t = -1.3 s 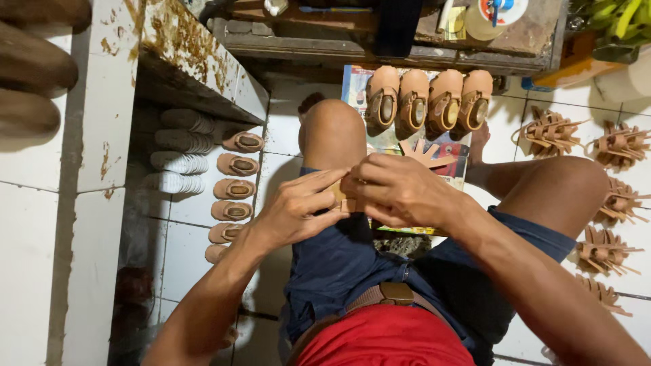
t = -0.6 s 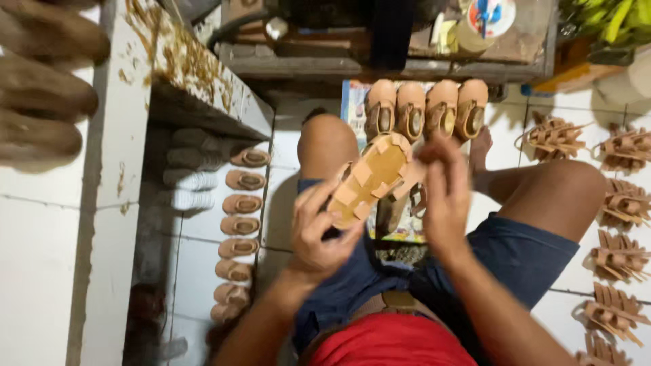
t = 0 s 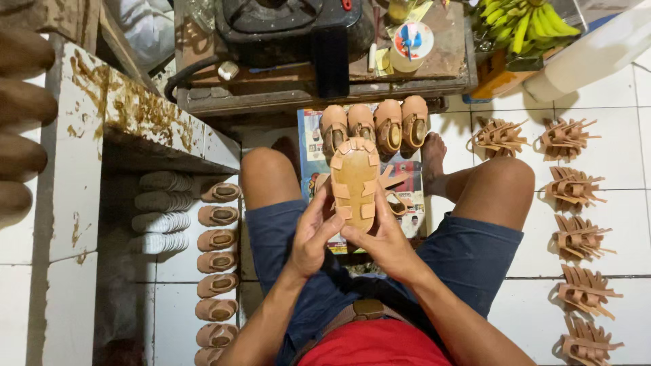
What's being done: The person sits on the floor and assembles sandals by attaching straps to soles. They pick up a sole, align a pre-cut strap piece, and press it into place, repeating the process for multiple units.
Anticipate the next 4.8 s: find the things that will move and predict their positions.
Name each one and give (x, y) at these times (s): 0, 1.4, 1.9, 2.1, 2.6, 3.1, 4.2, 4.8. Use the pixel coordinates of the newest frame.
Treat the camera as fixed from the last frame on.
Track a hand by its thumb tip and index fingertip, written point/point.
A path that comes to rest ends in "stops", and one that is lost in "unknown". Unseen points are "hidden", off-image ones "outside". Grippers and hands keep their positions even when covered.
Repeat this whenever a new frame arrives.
tan sandal on a shoe last: (355, 185) (365, 260) (365, 280) (366, 286) (358, 284) (342, 209) (329, 191) (318, 192)
tan sandal on a shoe last: (414, 122) (414, 122) (414, 122) (414, 122) (414, 122) (414, 122) (412, 158) (384, 165)
left hand: (340, 217)/(339, 176) (360, 257)/(363, 231) (359, 257)/(371, 256) (367, 263)/(370, 259) (361, 258)/(370, 253) (334, 214)/(319, 182) (303, 198)/(330, 170) (295, 199)/(318, 170)
right hand: (342, 232)/(359, 176) (381, 257)/(377, 229) (387, 267)/(372, 243) (387, 271)/(372, 249) (374, 263)/(368, 252) (366, 267)/(373, 224) (429, 181)/(418, 153) (403, 180)/(394, 152)

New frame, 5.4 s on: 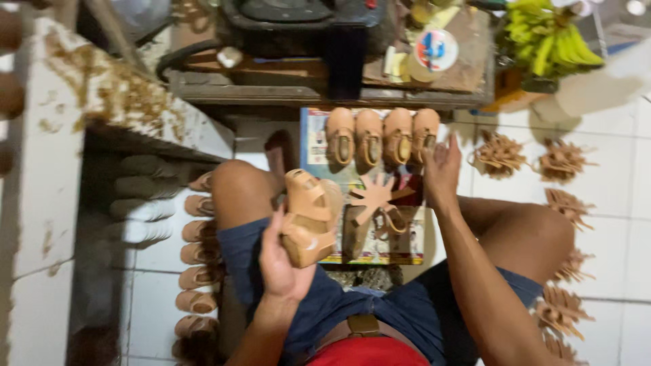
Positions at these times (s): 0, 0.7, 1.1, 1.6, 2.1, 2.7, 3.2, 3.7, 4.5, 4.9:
tan sandal on a shoe last: (308, 218) (372, 221) (368, 212) (337, 231) (334, 229) (345, 220) (357, 215) (351, 217) (331, 237) (335, 231)
left hand: (275, 218)/(294, 195) (366, 226)/(346, 182) (356, 219)/(331, 168) (296, 207)/(350, 176) (303, 205)/(338, 189) (316, 198)/(336, 181) (350, 240)/(346, 191) (344, 239)/(344, 194) (312, 216)/(344, 208) (303, 211)/(336, 195)
right hand: (421, 130)/(457, 107) (369, 251)/(400, 224) (383, 246)/(406, 226) (385, 258)/(394, 237) (367, 257)/(356, 220) (373, 240)/(360, 215) (372, 237)/(367, 210) (363, 236)/(367, 207) (365, 257)/(364, 238) (353, 273)/(353, 233)

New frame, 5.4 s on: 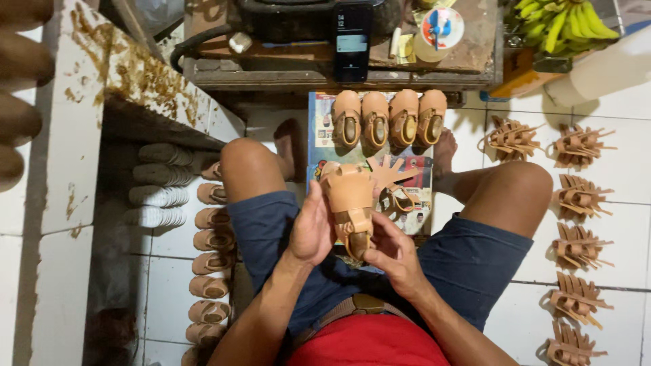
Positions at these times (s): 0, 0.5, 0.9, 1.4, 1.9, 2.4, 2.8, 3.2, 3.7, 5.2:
tan sandal on a shoe last: (350, 211) (351, 211) (343, 215) (378, 238) (380, 232) (360, 234) (316, 113) (328, 112) stops
brown wooden shoe last: hidden hidden hidden hidden hidden hidden (363, 214) (365, 216) (361, 242) (407, 206)
tan insole: (342, 184) (342, 184) (342, 184) (342, 184) (342, 184) (342, 184) (342, 184) (342, 184) (342, 182) (422, 210)
left hand: (312, 181)/(352, 170) (325, 185)/(353, 171) (315, 185)/(353, 183) (343, 228)/(369, 218) (352, 244)/(372, 211) (340, 231)/(358, 201) (331, 116)/(301, 89) (336, 124)/(305, 100) (346, 193)/(324, 171) (432, 264)/(395, 156)
right hand: (367, 254)/(366, 213) (361, 256)/(365, 212) (376, 242)/(386, 207) (386, 222)/(377, 205) (393, 248)/(384, 198) (376, 243)/(374, 211) (406, 222)/(405, 206) (364, 236)/(374, 210) (371, 239)/(360, 219) (412, 240)/(441, 216)

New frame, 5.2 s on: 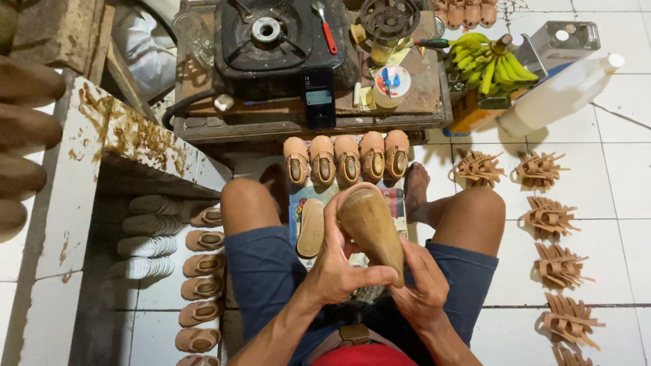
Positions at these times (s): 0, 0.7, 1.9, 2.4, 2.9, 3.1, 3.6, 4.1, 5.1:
brown wooden shoe last: (371, 232) (365, 230) (372, 237) (349, 214) (329, 217) (339, 240) (348, 243) (366, 273) (362, 352)
tan pre-cut strap piece: (361, 214) (361, 214) (361, 214) (395, 235) (402, 223) (335, 237) (349, 218) (364, 252) (365, 341)
left hand: (391, 278)/(355, 188) (381, 275)/(348, 192) (389, 284)/(357, 194) (362, 244)/(332, 181) (339, 232)/(316, 187) (346, 251)/(345, 221) (367, 259)/(368, 244) (375, 297)/(378, 244) outside/(369, 320)
right hand: (384, 265)/(404, 239) (375, 263)/(396, 235) (379, 273)/(404, 245) (387, 258)/(393, 235) (417, 253)/(425, 251) (366, 271)/(374, 261) (363, 263)/(376, 266) (382, 260)/(386, 243) (377, 350)/(381, 332)

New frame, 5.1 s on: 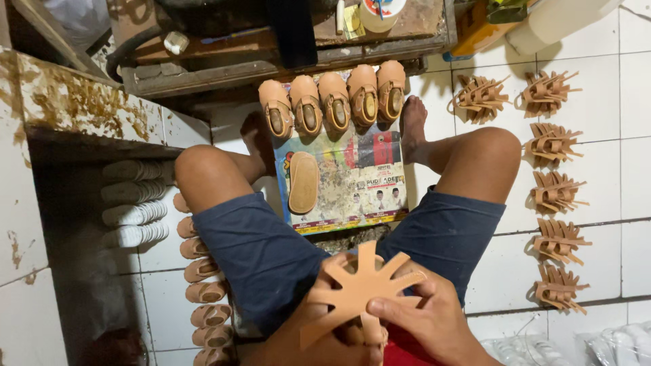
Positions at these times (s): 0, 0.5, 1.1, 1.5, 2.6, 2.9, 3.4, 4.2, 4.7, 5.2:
brown wooden shoe last: (361, 310) (362, 315) (367, 322) (368, 326) (368, 329) (368, 327) (359, 343) (369, 323) (367, 327) (348, 343)
tan pre-cut strap piece: (364, 292) (363, 298) (364, 301) (365, 301) (363, 303) (363, 303) (351, 315) (364, 301) (363, 303) (337, 327)
left hand: (361, 330)/(367, 275) (358, 324)/(367, 279) (360, 316)/(355, 284) (359, 321)/(355, 287) (360, 328)/(355, 288) (360, 323)/(357, 290) (344, 339)/(337, 296) (364, 325)/(358, 283) (360, 326)/(356, 286) (332, 345)/(324, 300)
right hand: (377, 304)/(379, 284) (367, 309)/(366, 277) (375, 318)/(368, 286) (377, 315)/(363, 280) (374, 317)/(359, 286) (374, 317)/(356, 285) (376, 330)/(358, 280) (372, 315)/(363, 308) (373, 316)/(359, 295) (366, 330)/(361, 316)

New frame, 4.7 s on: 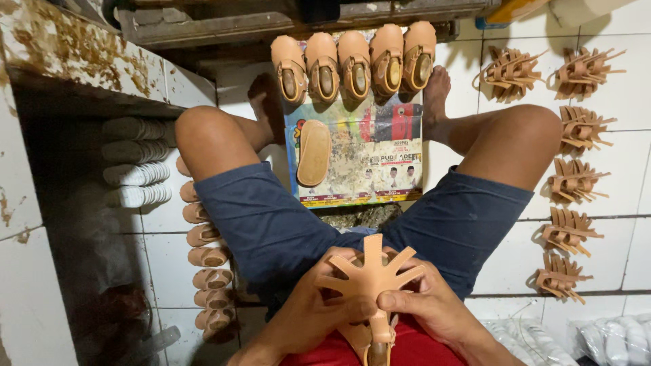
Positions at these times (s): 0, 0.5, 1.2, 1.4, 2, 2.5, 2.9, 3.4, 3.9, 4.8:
brown wooden shoe last: (376, 307) (354, 320) (332, 323) (331, 326) (320, 337) (369, 311) (392, 315) (399, 308) (360, 279) (405, 308)
tan pre-cut strap piece: (373, 283) (343, 304) (325, 309) (320, 314) (327, 358) (369, 294) (401, 295) (409, 279) (363, 243) (420, 288)
left hand: (370, 307)/(368, 265) (339, 322)/(331, 276) (312, 327)/(310, 275) (308, 333)/(311, 285) (348, 349)/(316, 303) (362, 322)/(365, 275) (383, 312)/(368, 270) (360, 275)/(370, 271) (327, 247)/(342, 235) (371, 278)/(374, 283)
right hand: (384, 297)/(369, 274) (373, 309)/(369, 295) (368, 301)/(357, 304) (361, 301)/(356, 299) (363, 338)/(292, 277) (382, 323)/(371, 252) (411, 303)/(393, 263) (426, 283)/(402, 252) (371, 251)/(370, 226) (444, 293)/(417, 257)

